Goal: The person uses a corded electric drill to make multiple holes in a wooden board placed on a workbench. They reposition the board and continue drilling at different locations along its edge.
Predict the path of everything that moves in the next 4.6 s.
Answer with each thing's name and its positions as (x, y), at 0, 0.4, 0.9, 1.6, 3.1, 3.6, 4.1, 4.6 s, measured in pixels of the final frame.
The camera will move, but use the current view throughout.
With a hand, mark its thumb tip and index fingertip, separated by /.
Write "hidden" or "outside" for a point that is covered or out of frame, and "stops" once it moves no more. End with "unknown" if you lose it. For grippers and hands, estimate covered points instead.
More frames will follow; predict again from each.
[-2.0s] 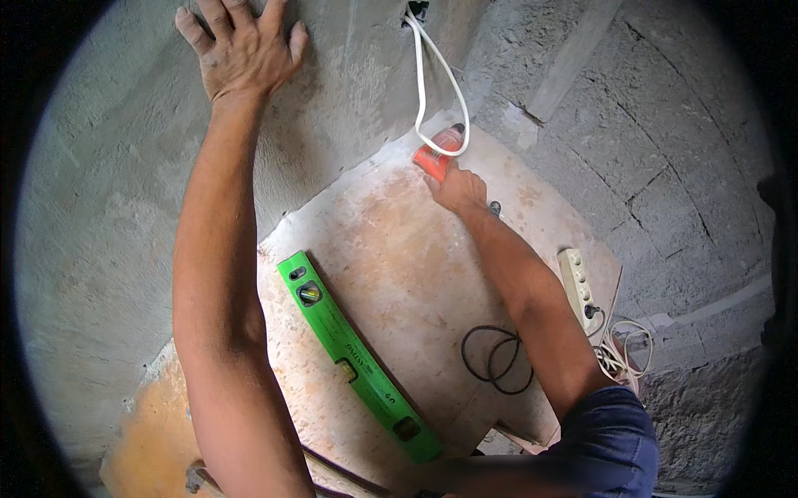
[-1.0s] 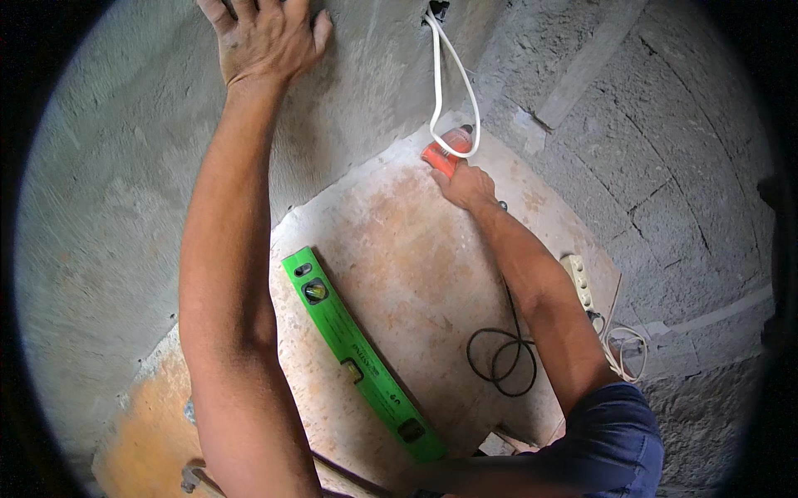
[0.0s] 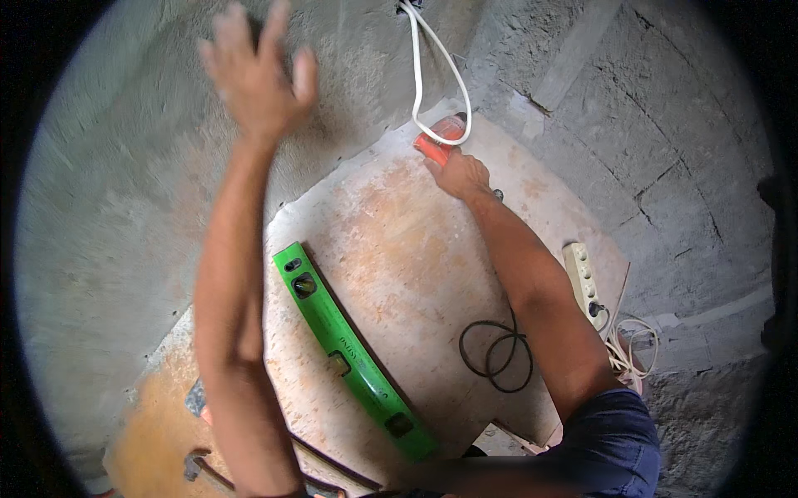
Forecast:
orange corded electric drill: (441, 138) (438, 135) (438, 138) (437, 137) (451, 136) (454, 133) (456, 132) (400, 144)
left hand: (308, 47)/(288, 6) (438, 145)/(413, 152) (438, 151)/(404, 146) (434, 151)/(399, 146) (451, 153)/(425, 148) (454, 150)/(427, 143) (451, 151)/(426, 140) (397, 164)/(375, 149)
right hand: (427, 165)/(453, 159) (438, 164)/(449, 161) (436, 176)/(459, 159) (440, 168)/(454, 157) (453, 165)/(470, 153) (453, 161)/(471, 149) (458, 165)/(473, 150) (569, 370)/(584, 346)

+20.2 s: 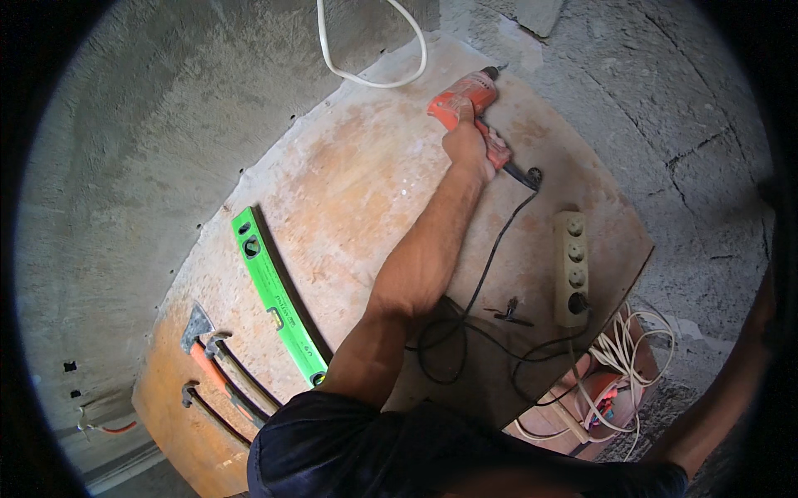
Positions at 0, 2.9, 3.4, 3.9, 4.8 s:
orange corded electric drill: (466, 102) (473, 93) (446, 137) (452, 183) (452, 163)
left hand: (465, 100)/(480, 118) (476, 91)/(472, 98) (439, 137)/(448, 141) (343, 241)/(355, 230) (345, 369)/(338, 348)

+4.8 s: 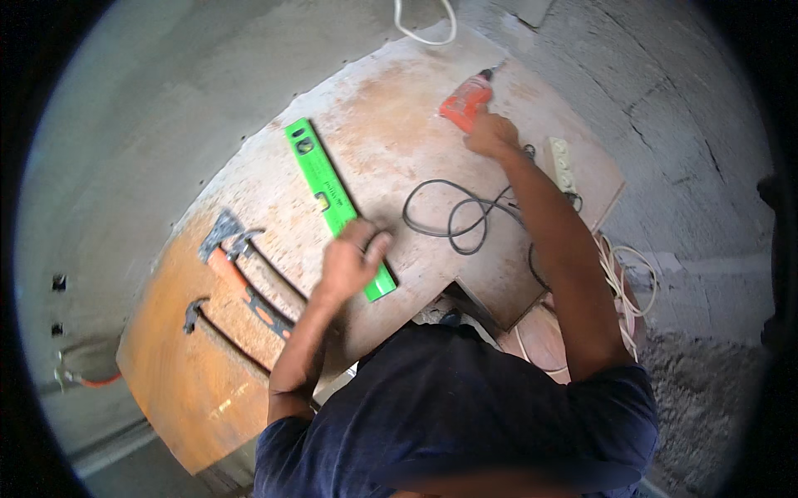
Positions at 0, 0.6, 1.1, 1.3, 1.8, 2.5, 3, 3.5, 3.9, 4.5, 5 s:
orange corded electric drill: (469, 102) (542, 119) (608, 144) (601, 158) (568, 148) (556, 151) stops
white power strip: (562, 171) (566, 174) (568, 176) (577, 193) (570, 203) (588, 172) stops
left hand: (387, 242)/(380, 225) (489, 264)/(487, 242) (579, 218)/(577, 190) (575, 225)/(581, 201) (578, 237)/(579, 216) (476, 274)/(475, 235) (464, 249)/(472, 228) (464, 254)/(471, 230) (464, 255)/(471, 230) (468, 253)/(475, 230) (506, 182)/(501, 159)
right hand: (467, 139)/(483, 114) (557, 160)/(565, 129) (612, 199)/(624, 161) (608, 207)/(619, 171) (575, 178)/(582, 156) (562, 182)/(572, 167) (560, 184)/(572, 168) (558, 185)/(570, 165) (560, 187)/(571, 166) (560, 186)/(571, 163) (561, 184)/(573, 171)

